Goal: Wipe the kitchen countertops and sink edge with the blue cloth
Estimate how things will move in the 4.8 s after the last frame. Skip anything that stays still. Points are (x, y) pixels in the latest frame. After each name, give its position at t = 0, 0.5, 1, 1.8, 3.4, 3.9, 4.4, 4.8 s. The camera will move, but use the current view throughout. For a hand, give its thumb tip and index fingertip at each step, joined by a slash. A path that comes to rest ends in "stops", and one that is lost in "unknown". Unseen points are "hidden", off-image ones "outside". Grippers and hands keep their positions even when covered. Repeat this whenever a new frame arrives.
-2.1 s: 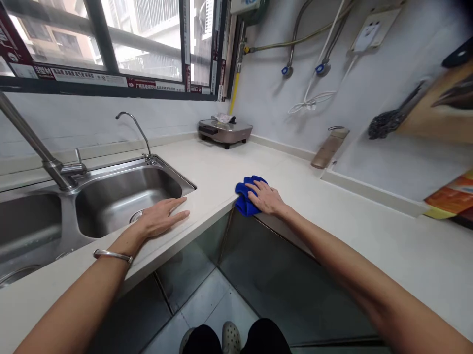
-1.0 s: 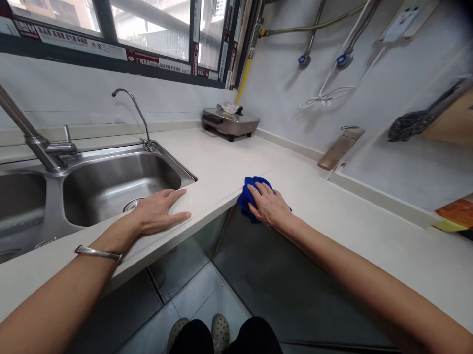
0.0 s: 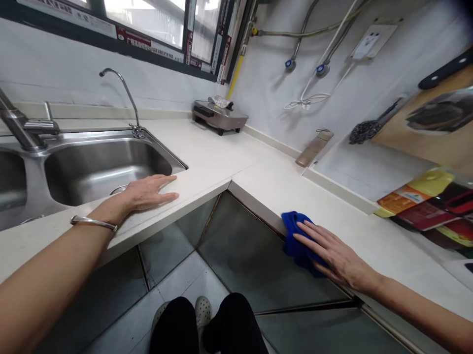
blue cloth: (302, 242) (303, 241) (248, 198) (181, 187) (308, 194) (319, 213) (273, 170) (227, 155)
left hand: (178, 194)/(175, 177) (179, 193)/(175, 176) (180, 191)/(176, 178) (163, 160)/(156, 153) (162, 165)/(161, 170) (186, 211)/(186, 184) (180, 217)/(187, 187) (177, 219)/(186, 187)
right hand: (313, 257)/(294, 236) (311, 261)/(288, 245) (248, 204)/(240, 190) (159, 193)/(157, 179) (301, 187)/(300, 185) (305, 202)/(308, 204) (260, 163)/(264, 163) (218, 153)/(218, 149)

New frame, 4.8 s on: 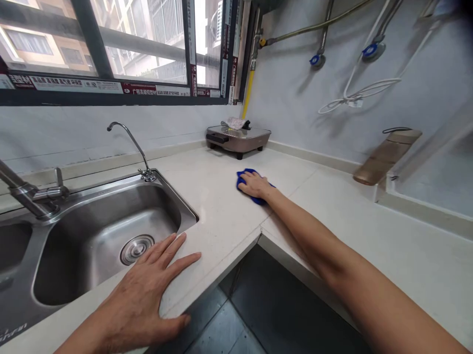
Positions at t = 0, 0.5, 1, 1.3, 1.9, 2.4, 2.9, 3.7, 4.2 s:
blue cloth: (253, 186) (215, 220) (218, 236) (229, 212) (278, 190) (361, 220) (423, 294) (360, 305) (275, 238)
left hand: (184, 319)/(197, 255) (186, 321)/(196, 251) (187, 317)/(186, 243) (188, 317)/(187, 247) (178, 312)/(186, 247) (187, 306)/(187, 243) (189, 311)/(188, 245) (195, 299)/(190, 243) (196, 306)/(191, 244)
right hand: (240, 185)/(240, 179) (206, 232)/(194, 217) (208, 245)/(199, 225) (217, 213)/(213, 200) (269, 187)/(267, 180) (345, 209)/(343, 202) (394, 279)/(378, 254) (364, 336)/(323, 281) (266, 237)/(254, 216)

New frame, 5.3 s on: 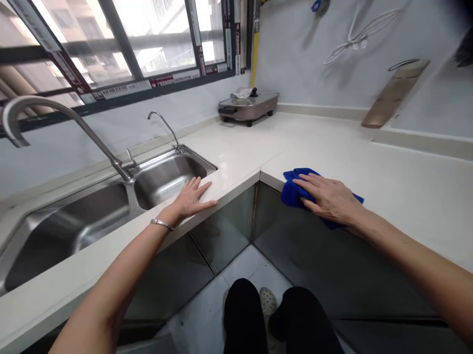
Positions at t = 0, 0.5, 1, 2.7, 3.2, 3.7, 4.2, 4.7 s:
blue cloth: (309, 195) (307, 186) (230, 182) (130, 257) (40, 301) (132, 242) (217, 188) (239, 161)
left hand: (216, 204)/(210, 184) (151, 228)/(149, 209) (153, 229)/(149, 210) (128, 241)/(121, 229) (35, 292)/(41, 271) (139, 232)/(131, 217) (227, 180)/(218, 170) (247, 153)/(243, 148)
right hand: (302, 197)/(292, 182) (305, 179)/(298, 169) (223, 181)/(220, 173) unknown

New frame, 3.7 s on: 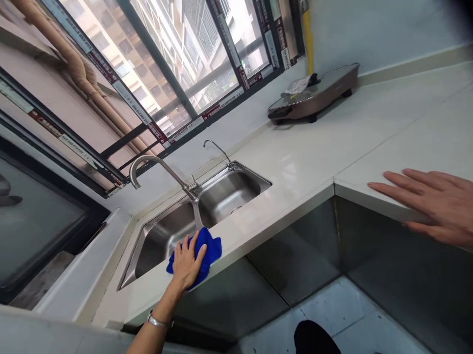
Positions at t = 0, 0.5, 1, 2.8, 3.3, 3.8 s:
blue cloth: (198, 255) (273, 206) (301, 169) outside outside (379, 174)
left hand: (202, 247)/(197, 233) (283, 197)/(273, 185) (312, 159)/(305, 152) outside outside (383, 162)/(372, 151)
right hand: (380, 208)/(367, 182) (406, 215)/(371, 185) (412, 216)/(370, 181) outside (400, 190)/(383, 188) (341, 160)/(328, 163)

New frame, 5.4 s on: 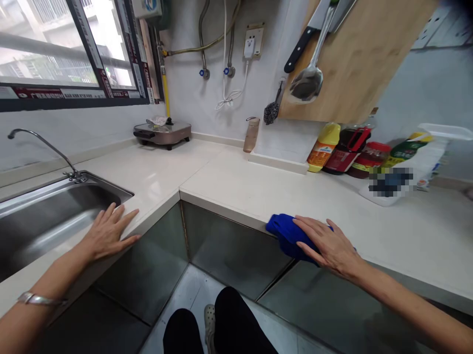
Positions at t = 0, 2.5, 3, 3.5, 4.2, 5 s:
blue cloth: (296, 237) (282, 256) (253, 246) (202, 227) (192, 227) (186, 227)
right hand: (300, 242)/(292, 222) (294, 262)/(278, 247) (264, 251)/(252, 236) (211, 228)/(201, 222) (198, 224)/(189, 221) (190, 222)/(182, 221)

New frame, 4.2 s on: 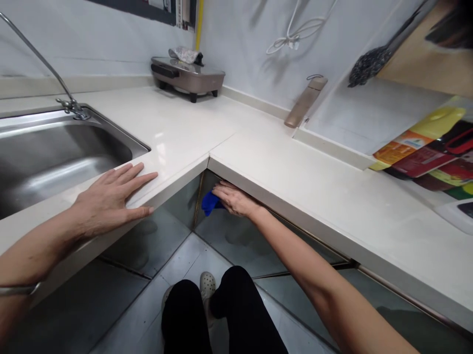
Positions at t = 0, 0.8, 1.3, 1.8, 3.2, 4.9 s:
blue cloth: (212, 202) (204, 199) (249, 215) (364, 328) (356, 273) hidden
right hand: (220, 199)/(210, 193) (210, 195)/(200, 192) (261, 225)/(248, 213) (407, 342)/(398, 325) (376, 289)/(365, 268) unknown

